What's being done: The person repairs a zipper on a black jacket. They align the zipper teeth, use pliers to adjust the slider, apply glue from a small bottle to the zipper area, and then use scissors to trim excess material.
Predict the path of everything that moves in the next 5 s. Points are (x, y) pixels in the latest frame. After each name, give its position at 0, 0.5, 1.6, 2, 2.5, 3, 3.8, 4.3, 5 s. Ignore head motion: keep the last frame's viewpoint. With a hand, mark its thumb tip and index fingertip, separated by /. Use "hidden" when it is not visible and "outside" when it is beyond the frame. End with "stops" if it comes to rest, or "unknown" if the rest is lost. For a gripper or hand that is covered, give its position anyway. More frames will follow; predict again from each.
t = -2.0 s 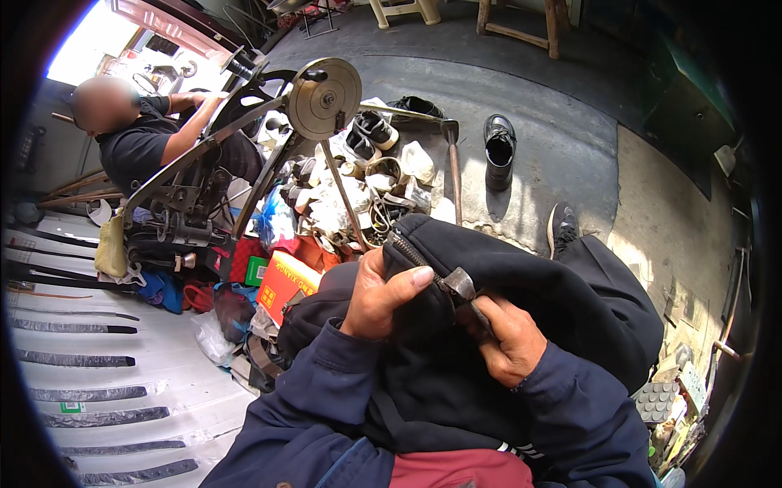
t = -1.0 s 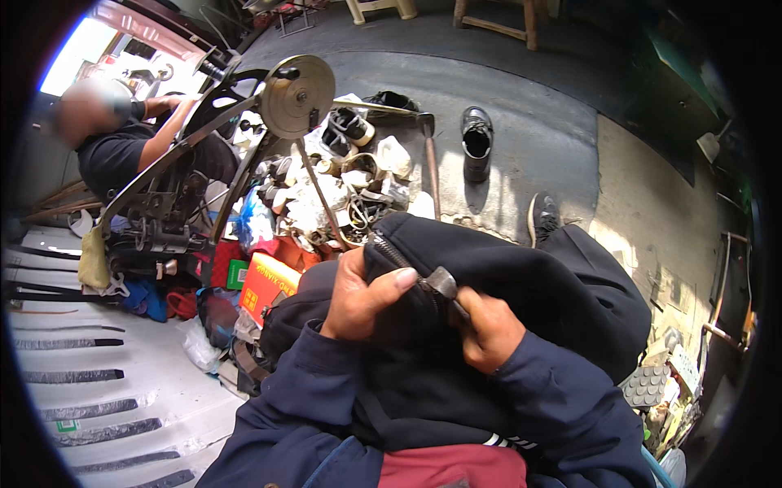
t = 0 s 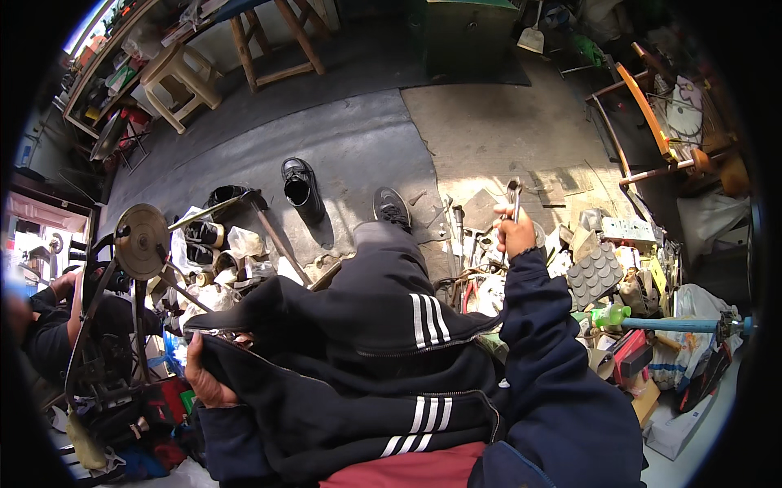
black jacket with white stripes: (354, 378) (350, 381) (301, 418) (284, 443) (289, 409) (306, 403) (303, 408) (295, 397) (292, 408)
metal pliers: (514, 205) (453, 301) hidden hidden hidden hidden hidden hidden hidden
left hand: (193, 334)/(206, 318) (206, 324)/(218, 311) (209, 365)/(215, 336) (213, 384)/(221, 369) (219, 376)/(197, 366) (256, 362)/(246, 346) (197, 303)/(199, 303) (215, 317)/(221, 313) (205, 338)/(216, 333)
right hand: (500, 232)/(495, 218) (448, 312)/(445, 312) (321, 230)/(298, 189) (216, 395)/(217, 363) (224, 330)/(222, 329) (237, 311)/(228, 314) (247, 364)/(250, 361) (241, 319)/(239, 312) (239, 342)/(237, 332)

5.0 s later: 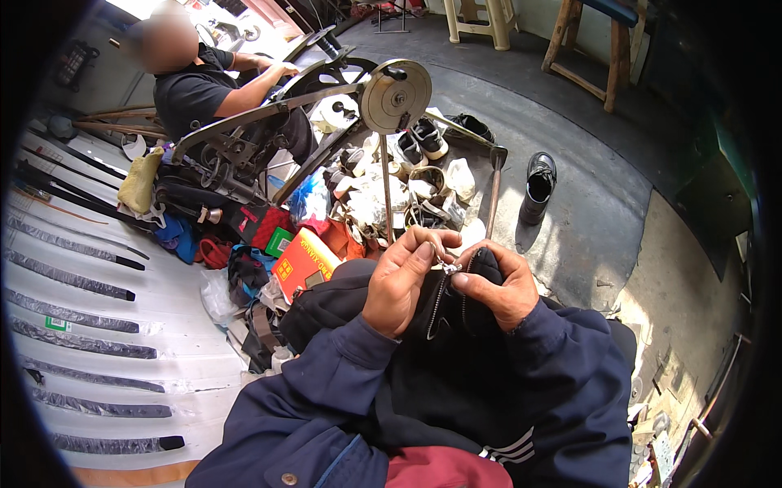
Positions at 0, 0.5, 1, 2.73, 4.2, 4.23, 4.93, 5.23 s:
black jacket with white stripes: (442, 372) (445, 371) (445, 369) (317, 352) (340, 313) (340, 313) (430, 385) (445, 381)
small white glue bottle: hidden hidden hidden hidden (397, 211) (395, 205) (423, 252) (458, 244)
left hand: (426, 244)/(438, 250) (424, 268)/(437, 288) (452, 282)/(456, 263) (327, 287)/(328, 293) (387, 283)/(397, 268) (388, 279)/(398, 265) (428, 272)/(440, 242) (448, 269)/(460, 244)
right hand: (456, 280)/(458, 268) (460, 279)/(461, 265) (463, 275)/(461, 259) (418, 228)/(423, 224) (399, 210)/(399, 205) (400, 200)/(400, 195) (432, 257)/(431, 237) (455, 252)/(452, 228)

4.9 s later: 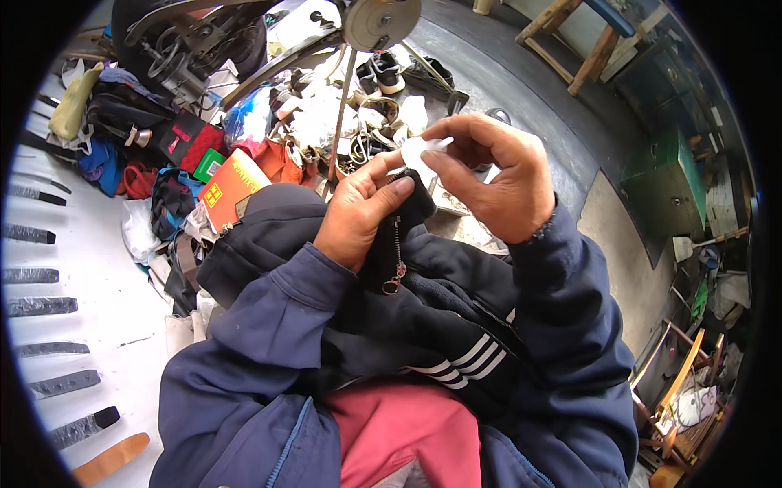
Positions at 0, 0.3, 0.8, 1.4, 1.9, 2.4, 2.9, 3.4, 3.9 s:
black jacket with white stripes: (403, 311) (418, 308) (410, 291) (414, 285) (417, 300) (413, 298) (417, 288) stops
small white glue bottle: (419, 152) (450, 155) (503, 174) (486, 187) (487, 209) (492, 205) (497, 215) (509, 217) (509, 219)
left hand: (410, 181)/(421, 154) (428, 183)/(438, 162) (434, 190)/(427, 181) (443, 194)/(442, 188) (450, 227)/(447, 221) (442, 220)/(437, 222) (439, 211)/(432, 215) stops
right hand: (430, 158)/(431, 138) (446, 162)/(447, 137) (475, 180)/(475, 172) (455, 198)/(454, 189) (462, 221)/(463, 224) (471, 216)/(463, 215) (490, 230)/(480, 203) (500, 225)/(498, 211) (498, 227)/(496, 212)

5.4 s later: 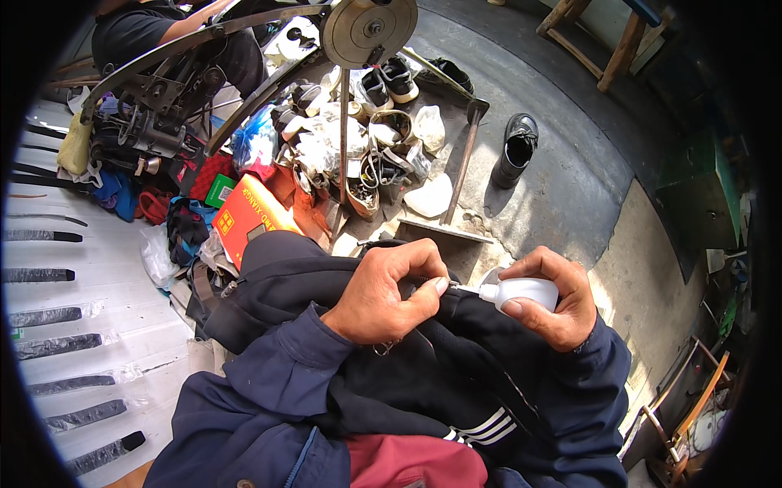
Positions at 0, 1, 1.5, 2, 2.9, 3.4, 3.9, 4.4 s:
small white glue bottle: (523, 294) (524, 293) (524, 293) (524, 293) (524, 294) (524, 294) (539, 256) (497, 277)
left hand: (439, 288)/(434, 284) (438, 285)/(437, 289) (440, 287)/(437, 288) (441, 288)/(436, 285) (441, 289)/(436, 283) (442, 288)/(437, 284) (442, 267)/(439, 265) (441, 270)/(439, 260)
right hand: (506, 308)/(508, 278) (506, 307)/(509, 279) (506, 309)/(507, 279) (507, 308)/(508, 279) (507, 308)/(509, 279) (506, 308)/(508, 279) (525, 276)/(526, 236) (454, 281)/(477, 271)

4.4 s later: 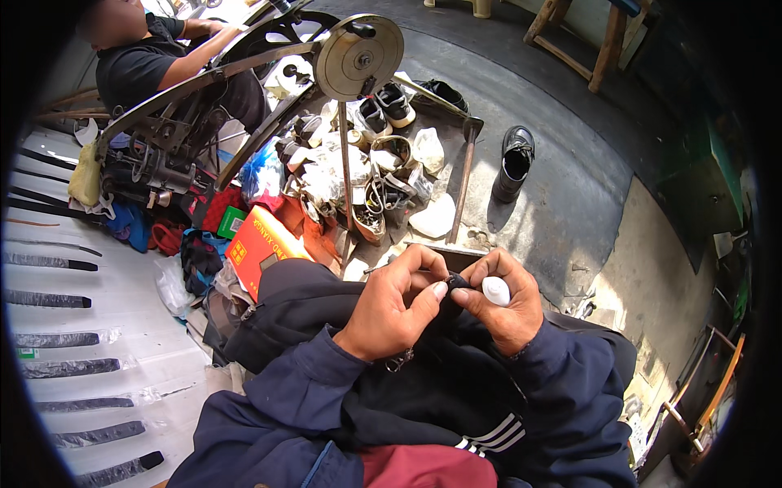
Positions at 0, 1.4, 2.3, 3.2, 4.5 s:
small white glue bottle: (496, 290) (487, 296) (486, 296) (489, 284) (507, 275)
left hand: (442, 288)/(439, 279) (434, 266)/(437, 280) (435, 268)/(437, 283) (450, 314)/(449, 299) (433, 283)/(427, 282)
right hand: (455, 298)/(477, 287) (448, 310)/(464, 295) (446, 310)/(461, 294) (459, 294)/(457, 289) (494, 292)/(491, 257)

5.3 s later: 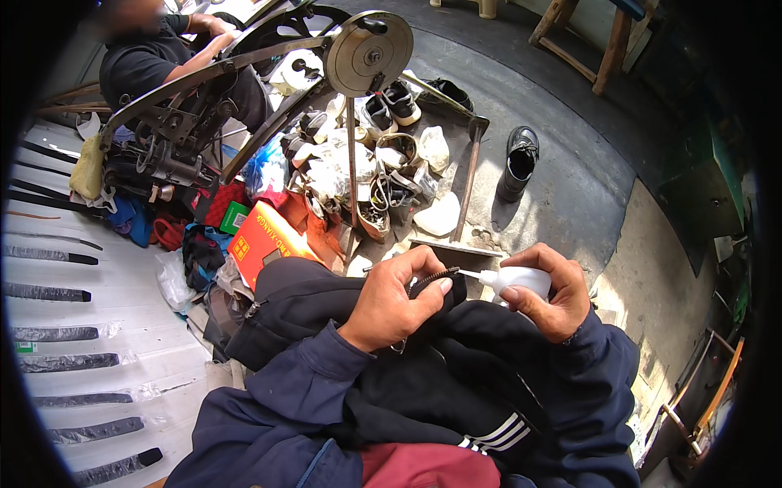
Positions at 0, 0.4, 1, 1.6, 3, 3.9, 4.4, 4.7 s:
black jacket with white stripes: (425, 378) (425, 378) (425, 378) (428, 379) (424, 343) (433, 324) (427, 380) (426, 382)
small white glue bottle: (518, 282) (518, 282) (518, 282) (532, 253) (543, 236) (535, 233) hidden hidden
left hand: (447, 285)/(438, 283) (447, 285)/(439, 284) (443, 286)/(440, 284) (445, 278)/(441, 278) (417, 290)/(418, 278) (435, 284)/(434, 276) (450, 283)/(449, 281) (460, 298)/(457, 295)
right hand: (503, 292)/(507, 269) (503, 294)/(508, 271) (505, 292)/(509, 271) (516, 271)/(518, 241) (543, 227)/(545, 230) (506, 247)/(505, 248) (474, 278)/(485, 256) (477, 297)/(494, 283)

